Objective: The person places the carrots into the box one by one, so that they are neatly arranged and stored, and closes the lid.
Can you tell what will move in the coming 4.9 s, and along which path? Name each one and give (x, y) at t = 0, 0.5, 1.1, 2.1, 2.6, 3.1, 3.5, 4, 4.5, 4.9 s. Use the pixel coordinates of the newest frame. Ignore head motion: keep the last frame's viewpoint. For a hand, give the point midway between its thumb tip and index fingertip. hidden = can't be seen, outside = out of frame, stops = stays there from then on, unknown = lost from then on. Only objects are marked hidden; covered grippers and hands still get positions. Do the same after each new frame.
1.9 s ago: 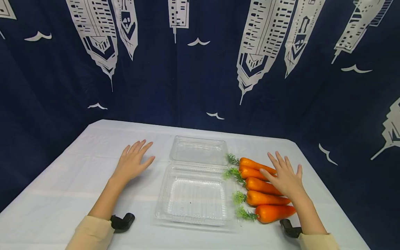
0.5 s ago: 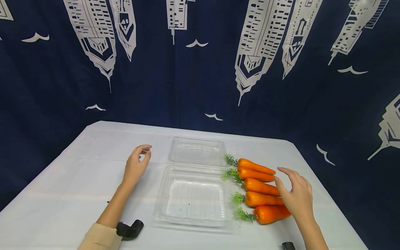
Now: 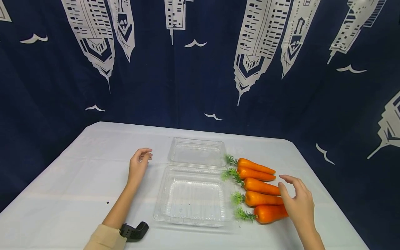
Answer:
left hand: (154, 152) (163, 156) (171, 159) (176, 166) stops
right hand: (285, 179) (284, 187) (281, 194) (274, 207) (274, 210) (273, 213) (274, 214) (275, 215) (276, 217) (276, 218)

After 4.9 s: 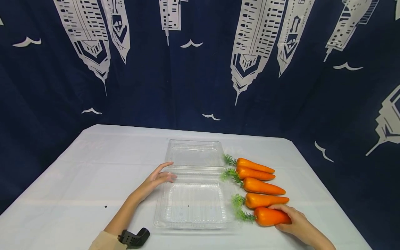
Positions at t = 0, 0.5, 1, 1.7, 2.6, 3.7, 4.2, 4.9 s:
dark orange carrot: (271, 217) (273, 218) (275, 216) (278, 213) (285, 210) (279, 205) (272, 204) (266, 202)
right hand: (276, 218) (277, 218) (279, 216) (281, 213) (286, 209) (279, 205) (273, 203) (268, 201)

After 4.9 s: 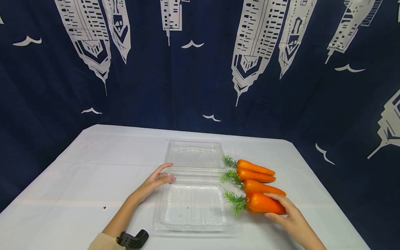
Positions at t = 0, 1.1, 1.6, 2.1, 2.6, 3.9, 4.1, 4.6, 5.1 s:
dark orange carrot: (266, 204) (249, 200) (240, 194) (230, 190) (219, 188) (200, 184) (199, 185) (198, 187) (197, 189)
right hand: (268, 203) (254, 200) (247, 195) (236, 192) (226, 188) (207, 185) (205, 186) (204, 187) (202, 188)

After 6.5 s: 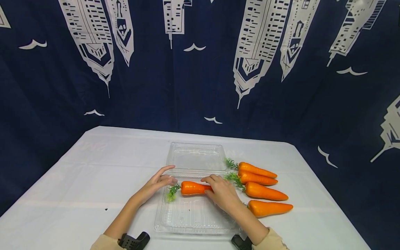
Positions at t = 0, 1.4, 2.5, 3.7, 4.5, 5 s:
right hand: (207, 186) (222, 181) (251, 188) (279, 191) (277, 208) (276, 211)

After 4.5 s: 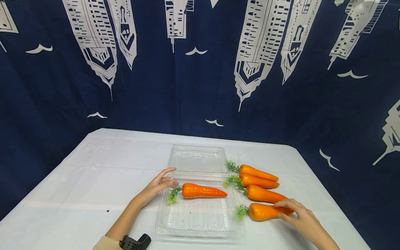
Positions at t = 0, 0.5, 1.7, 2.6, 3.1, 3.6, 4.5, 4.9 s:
light orange carrot: (267, 212) (267, 212) (268, 214) (268, 215) (271, 215) (278, 212) (279, 208) (277, 207)

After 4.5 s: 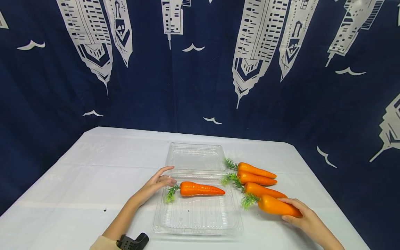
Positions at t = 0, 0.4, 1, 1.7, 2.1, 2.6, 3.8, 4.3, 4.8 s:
light orange carrot: (277, 206) (275, 205) (272, 202) (264, 199) (259, 197) (252, 196) (229, 189) (218, 191) (207, 191)
right hand: (284, 208) (281, 206) (277, 203) (271, 200) (266, 198) (261, 198) (236, 191) (225, 192) (216, 192)

